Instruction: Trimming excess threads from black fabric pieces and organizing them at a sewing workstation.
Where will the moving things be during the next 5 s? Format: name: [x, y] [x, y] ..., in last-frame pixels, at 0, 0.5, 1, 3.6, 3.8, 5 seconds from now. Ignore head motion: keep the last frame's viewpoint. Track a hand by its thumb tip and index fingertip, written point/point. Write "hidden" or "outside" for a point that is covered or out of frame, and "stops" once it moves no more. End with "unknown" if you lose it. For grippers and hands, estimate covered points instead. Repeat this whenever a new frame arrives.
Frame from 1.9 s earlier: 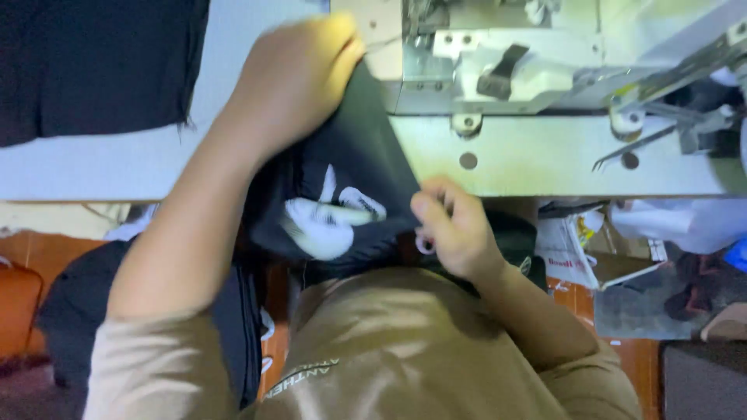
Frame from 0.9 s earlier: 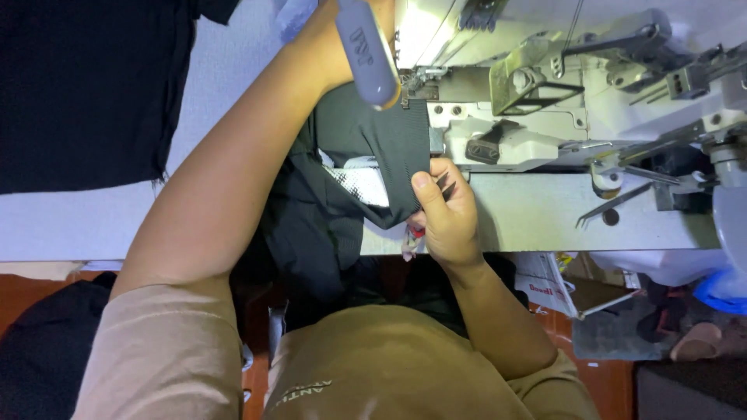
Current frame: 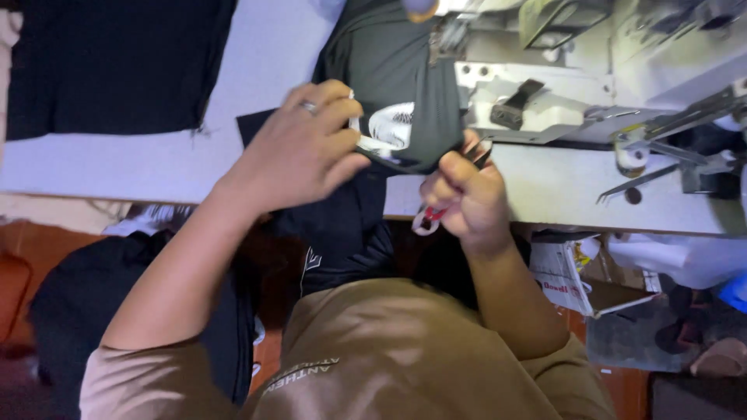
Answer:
black T-shirt with white print: [373, 117] [351, 178] [346, 192] [276, 106] [358, 80] [358, 111]
red-handled thread snips: [455, 187] [415, 244] [410, 283] hidden hidden hidden
left hand: [368, 160]/[345, 148] [379, 305]/[352, 295] [369, 312]/[364, 299] outside/[225, 7] [372, 195]/[346, 204] outside
right hand: [443, 160]/[463, 160] [411, 201]/[415, 212] [399, 254]/[394, 264] [444, 89]/[440, 103] [449, 126]/[420, 123] [449, 147]/[426, 140]

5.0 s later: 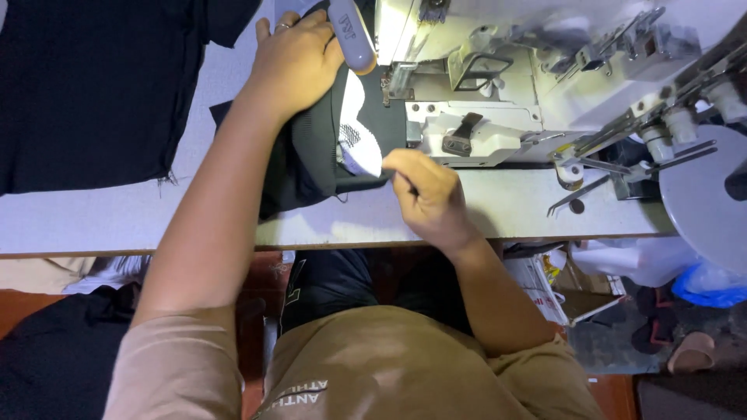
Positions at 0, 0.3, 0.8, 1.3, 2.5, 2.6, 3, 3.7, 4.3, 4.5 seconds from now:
black T-shirt with white print: [321, 146] [308, 101] [301, 141] [301, 101] [337, 139] [330, 131] [318, 125] [293, 130] [318, 196] [313, 200]
left hand: [341, 36]/[333, 50] [347, 210]/[324, 184] [266, 123]/[289, 111] [298, 156]/[330, 139] [342, 83]/[348, 76] [332, 66]/[344, 57] [293, 98]/[303, 98] [273, 91]/[266, 101] [347, 310]/[347, 299] [347, 306]/[342, 280]
right hand: [404, 171]/[382, 166] [396, 147]/[382, 143] [387, 132]/[376, 122] [359, 144]/[348, 139] [395, 183]/[384, 180] [394, 167]/[384, 162] [400, 143]/[385, 134] [388, 143]/[378, 135] [365, 265]/[369, 265] [364, 266]/[365, 266]

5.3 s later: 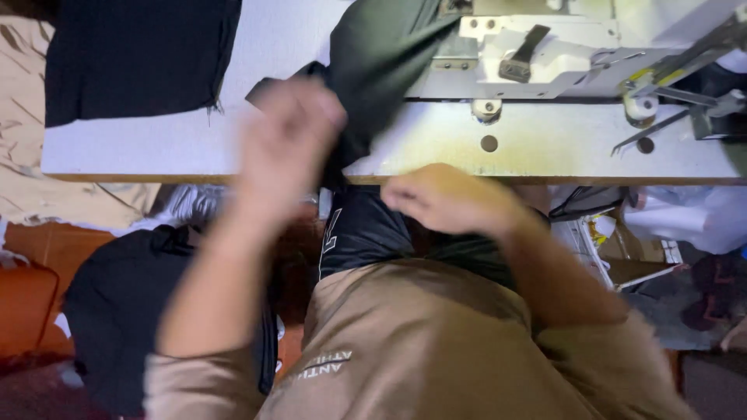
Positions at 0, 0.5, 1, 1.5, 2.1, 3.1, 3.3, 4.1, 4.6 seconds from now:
black T-shirt with white print: [368, 76] [335, 80] outside [402, 108] [390, 60] [355, 47] [325, 62] [332, 88] [304, 86]
left hand: [340, 105]/[341, 116] outside [423, 36]/[404, 59] [416, 40]/[398, 30] outside [334, 81]/[333, 73] [248, 44]/[252, 35] outside/[263, 19] outside/[231, 18]
right hand: [399, 198]/[403, 201] [459, 39]/outside [470, 45]/[426, 49] [438, 203]/[427, 199] [452, 123]/[435, 109] [439, 66]/[427, 69] [444, 70]/[438, 76] [439, 67]/[430, 59] [427, 57]/[419, 48]

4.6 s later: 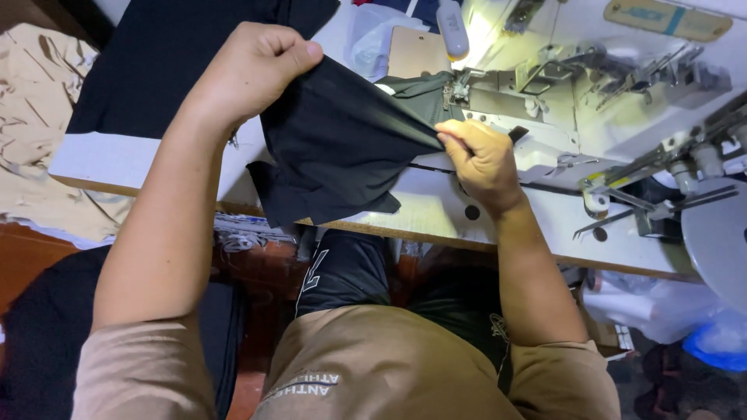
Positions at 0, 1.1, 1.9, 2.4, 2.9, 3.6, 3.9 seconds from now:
black T-shirt with white print: [338, 140] [388, 200] [397, 140] [392, 110] [361, 111] [394, 193] [403, 164]
red-handled thread snips: hidden hidden hidden hidden hidden [445, 288] [452, 252]
left hand: [321, 46]/[295, 81] [449, 160]/[445, 169] [414, 77]/[409, 62] [402, 26]/[382, 34] [342, 35]/[307, 75] [430, 115]/[415, 131] [434, 85]/[418, 100]
right hand: [441, 135]/[435, 127] [428, 262]/[413, 257] [438, 214]/[434, 212] [446, 148]/[443, 149] [445, 138]/[437, 119] [437, 267]/[425, 269] [437, 238]/[428, 229]

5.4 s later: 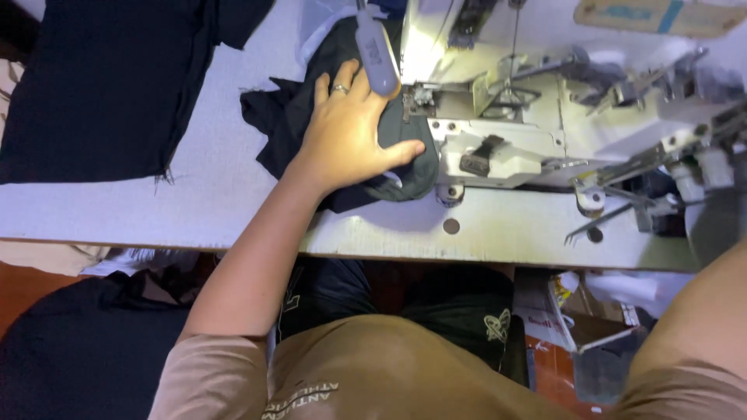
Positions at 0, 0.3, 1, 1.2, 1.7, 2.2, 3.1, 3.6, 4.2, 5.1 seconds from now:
black T-shirt with white print: [338, 128] [341, 128] [309, 113] [303, 135] [316, 165] [315, 179] [178, 278] outside [105, 383] [105, 383]
black T-shirt with loose threads: [111, 87] [111, 87] [111, 87] [111, 87] [111, 87] [111, 87] [111, 87] [111, 87] [111, 87] [109, 126]
red-handled thread snips: hidden hidden hidden hidden [375, 158] [359, 253] [146, 334] [16, 383] [212, 320] hidden
left hand: [422, 150]/[401, 87] [427, 148]/[396, 102] [326, 69]/[328, 67] [280, 128]/[273, 128] [296, 195]/[276, 207] [294, 236]/[283, 234] unknown

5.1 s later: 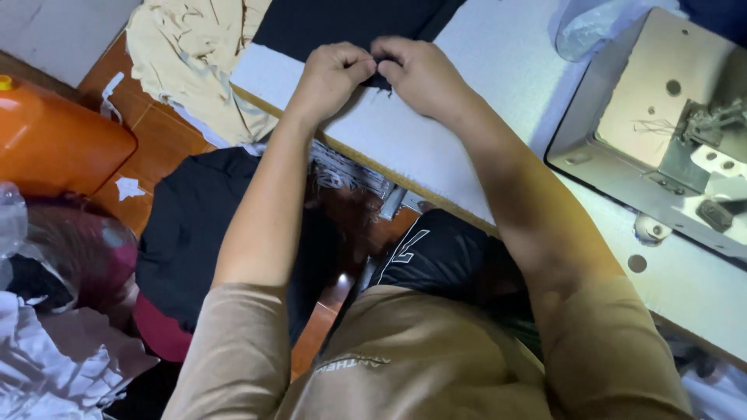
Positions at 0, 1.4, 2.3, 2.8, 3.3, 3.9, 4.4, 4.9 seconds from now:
black T-shirt with loose threads: [344, 21] [470, 213] [565, 298] [543, 321] [572, 311] [535, 327] [509, 319] [506, 317]
red-handled thread snips: hidden [672, 289] [601, 304] [642, 330] [639, 337] [614, 344] [579, 404] [577, 400]
left hand: [373, 63]/[373, 72] [653, 280]/[675, 205] [599, 304]/[583, 294] [619, 303]/[618, 306] [586, 268]/[587, 270] [516, 300]/[512, 303] [480, 357]/[475, 362] [483, 359]/[480, 363]
right hand: [383, 65]/[369, 58] [672, 264]/[656, 254] [571, 282]/[581, 287] [619, 310]/[641, 307] [628, 300]/[636, 304] [583, 342]/[573, 338] [552, 404]/[550, 402] [554, 402]/[543, 399]

